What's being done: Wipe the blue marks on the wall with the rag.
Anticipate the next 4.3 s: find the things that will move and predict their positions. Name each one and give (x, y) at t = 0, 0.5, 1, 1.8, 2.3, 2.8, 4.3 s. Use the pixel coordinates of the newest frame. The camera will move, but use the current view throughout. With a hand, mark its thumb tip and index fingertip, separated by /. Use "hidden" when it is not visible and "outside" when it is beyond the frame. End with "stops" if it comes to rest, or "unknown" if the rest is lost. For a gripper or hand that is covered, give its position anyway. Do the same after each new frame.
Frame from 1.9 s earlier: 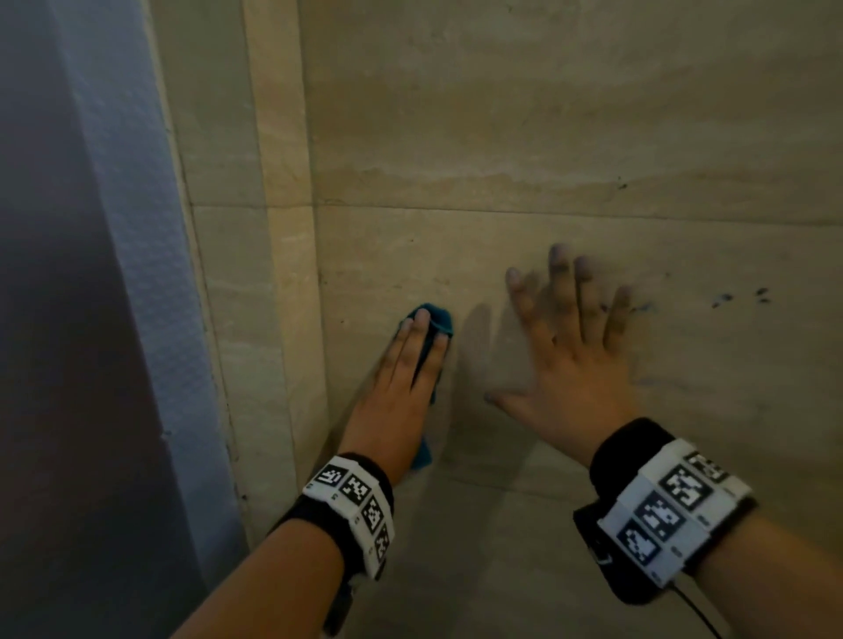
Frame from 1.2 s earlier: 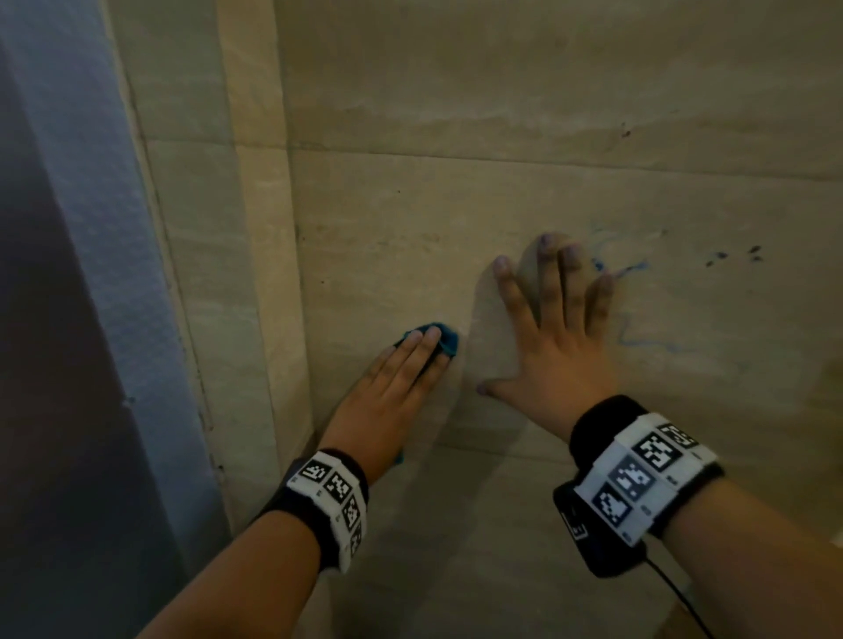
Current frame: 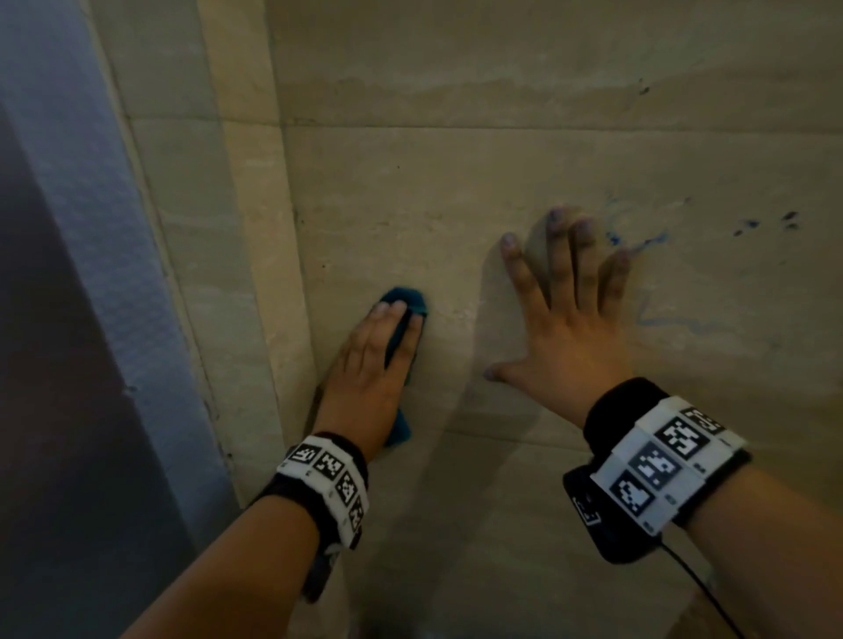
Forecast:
blue rag: (403, 320) (462, 390) (420, 321) (506, 442) (567, 405) (642, 376) (718, 8)
left hand: (377, 389)/(411, 315) (417, 423)/(466, 395) (403, 383)/(429, 320) (508, 337)/(512, 330) (561, 249)/(546, 248) (635, 334)/(607, 276) (567, 197)/(549, 51)
right hand: (487, 381)/(514, 239) (490, 378)/(514, 237) (487, 379)/(512, 238) (536, 372)/(517, 308) (578, 347)/(587, 297) (667, 275)/(648, 258) outside

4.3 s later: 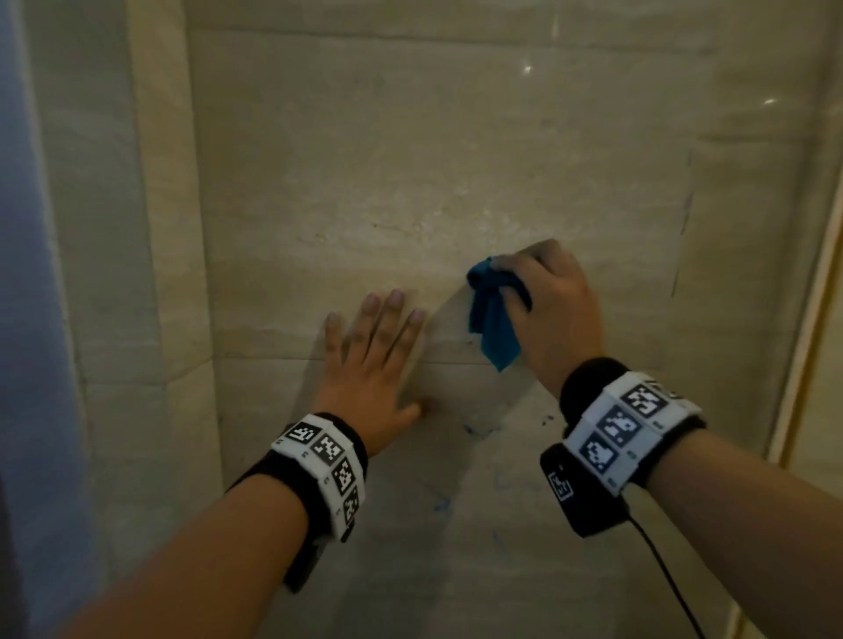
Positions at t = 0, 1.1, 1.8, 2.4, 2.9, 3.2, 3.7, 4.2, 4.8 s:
blue rag: (495, 311) (468, 368) (454, 383) (451, 447) (432, 459) (441, 461) (449, 487) (428, 477) (431, 481)
left hand: (432, 402)/(410, 311) (430, 410)/(414, 318) (405, 498)/(405, 365) (409, 494)/(406, 366) (412, 488)/(407, 365) (408, 503)/(402, 384) (402, 530)/(394, 407) stops
right hand: (508, 283)/(501, 264) (489, 387)/(458, 342) (477, 391)/(447, 358) (471, 459)/(437, 434) (451, 476)/(418, 453) (457, 469)/(427, 445) (465, 493)/(432, 477) (444, 488)/(410, 472) (448, 497)/(415, 476)

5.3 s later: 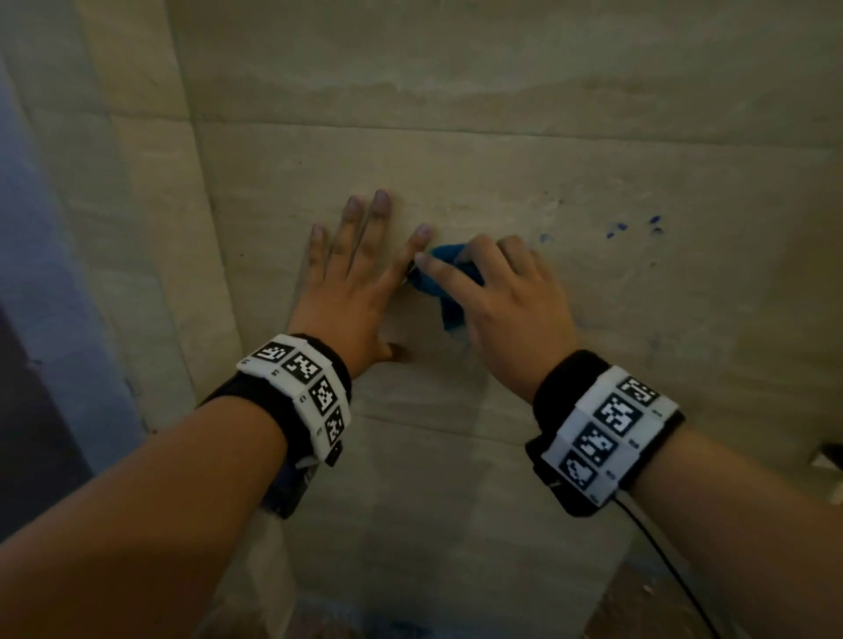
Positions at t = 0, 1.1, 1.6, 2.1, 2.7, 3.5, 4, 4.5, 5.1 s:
blue rag: (447, 281) (490, 272) (534, 192) (521, 255) (574, 211) (604, 256) (623, 247) (585, 281) (570, 287)
left hand: (407, 356)/(421, 220) (432, 385)/(435, 227) (472, 352)/(464, 177) (474, 351)/(462, 177) (465, 364)/(471, 200) (471, 384)/(498, 224) (477, 380)/(498, 218) (480, 378)/(499, 218) (473, 381)/(497, 223)
right hand: (472, 291)/(436, 255) (507, 287)/(476, 254) (563, 202)/(531, 162) (548, 258)/(511, 225) (599, 220)/(566, 176) (636, 266)/(596, 223) (655, 265)/(626, 211) (614, 291)/(587, 237) (600, 284)/(567, 253)

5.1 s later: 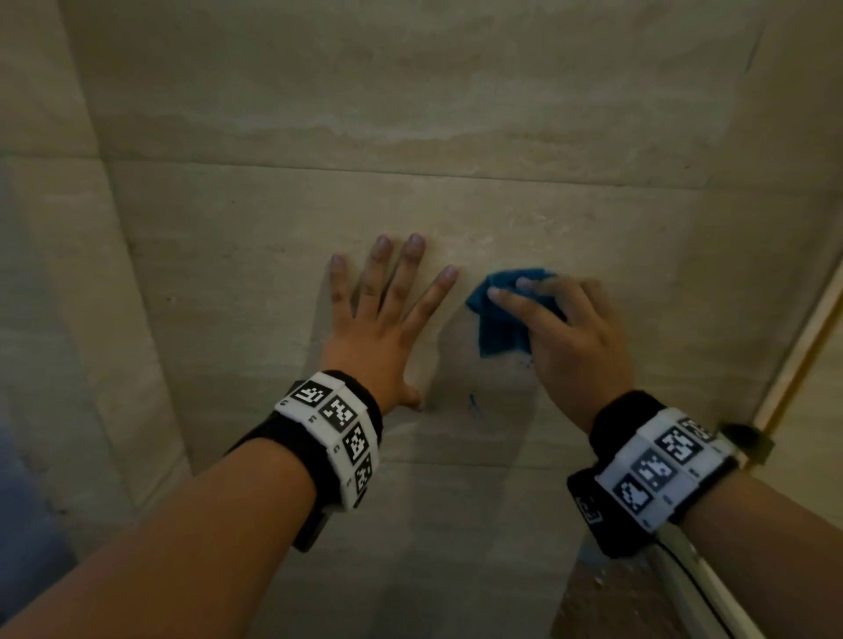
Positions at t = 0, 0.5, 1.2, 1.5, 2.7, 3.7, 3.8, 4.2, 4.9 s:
blue rag: (508, 311) (495, 355) (483, 383) (473, 343) (475, 413) (479, 431) (495, 382) (557, 310) (552, 340)
left hand: (426, 408)/(438, 256) (420, 428)/(434, 280) (428, 419)/(434, 278) (422, 432)/(431, 280) (426, 445)/(432, 308) (441, 430)/(438, 308) (449, 415)/(445, 306) (484, 415)/(502, 291) (455, 434)/(479, 299)
right hand: (534, 307)/(503, 280) (514, 367)/(482, 335) (500, 384)/(467, 363) (492, 348)/(458, 325) (489, 414)/(456, 397) (501, 415)/(461, 411) (529, 370)/(486, 357) (578, 316)/(548, 285) (573, 349)/(551, 313)

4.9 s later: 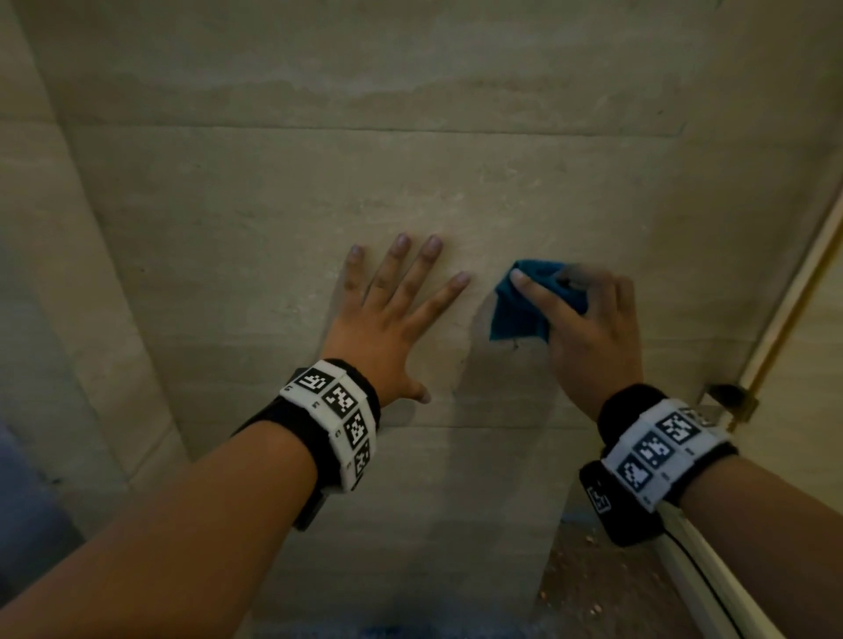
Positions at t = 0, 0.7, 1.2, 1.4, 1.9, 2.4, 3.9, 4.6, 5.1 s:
blue rag: (529, 299) (472, 335) (454, 352) (448, 369) (503, 403) (583, 260) (589, 312) (553, 342) (537, 367)
left hand: (437, 396)/(454, 259) (420, 411)/(435, 273) (421, 406)/(435, 273) (423, 405)/(434, 272) (419, 405)/(442, 278) (474, 372)/(493, 233) (463, 408)/(485, 279) (465, 421)/(481, 293) (470, 423)/(482, 293)
right hand: (552, 308)/(527, 271) (492, 339)/(457, 315) (465, 351)/(437, 332) (462, 376)/(431, 364) (522, 407)/(496, 407) (614, 265)/(580, 232) (615, 323)/(594, 287) (577, 348)/(553, 317) (555, 364)/(525, 340)

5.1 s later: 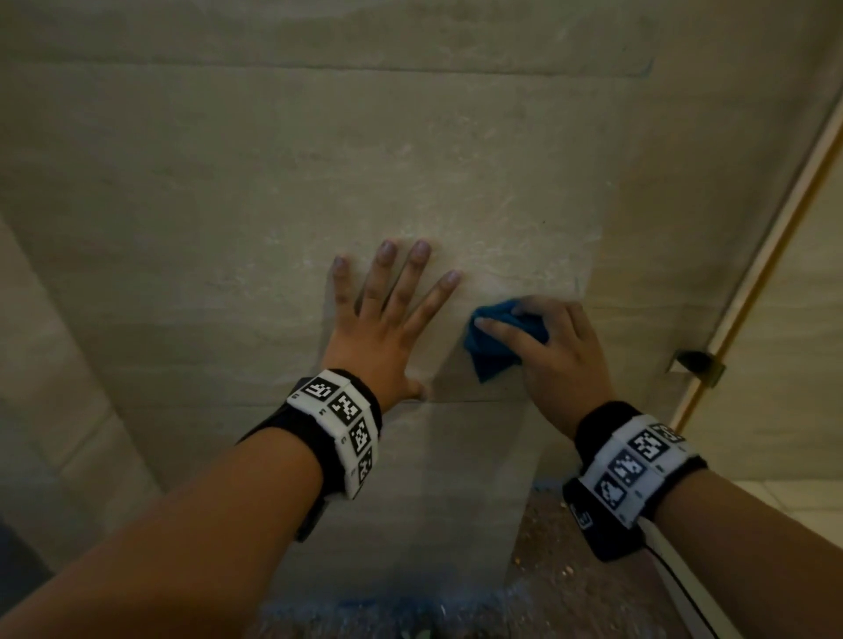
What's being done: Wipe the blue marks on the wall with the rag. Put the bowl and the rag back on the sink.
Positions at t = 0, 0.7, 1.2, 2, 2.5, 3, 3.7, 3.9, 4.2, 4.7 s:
blue rag: (501, 337) (530, 358) (523, 392) (490, 519) (440, 629) outside outside outside (500, 597) outside
left hand: (433, 397)/(439, 259) (430, 402)/(440, 261) (429, 399)/(438, 268) (400, 491)/(410, 456) (362, 630)/(359, 603) outside outside outside outside/(362, 606) (443, 399)/(473, 345)
right hand: (519, 333)/(487, 308) (546, 353)/(518, 335) (544, 402)/(513, 375) (497, 507)/(470, 497) (445, 608)/(429, 594) outside/(437, 621) (470, 637)/(458, 614) (479, 625)/(469, 605) (509, 577)/(496, 547) outside

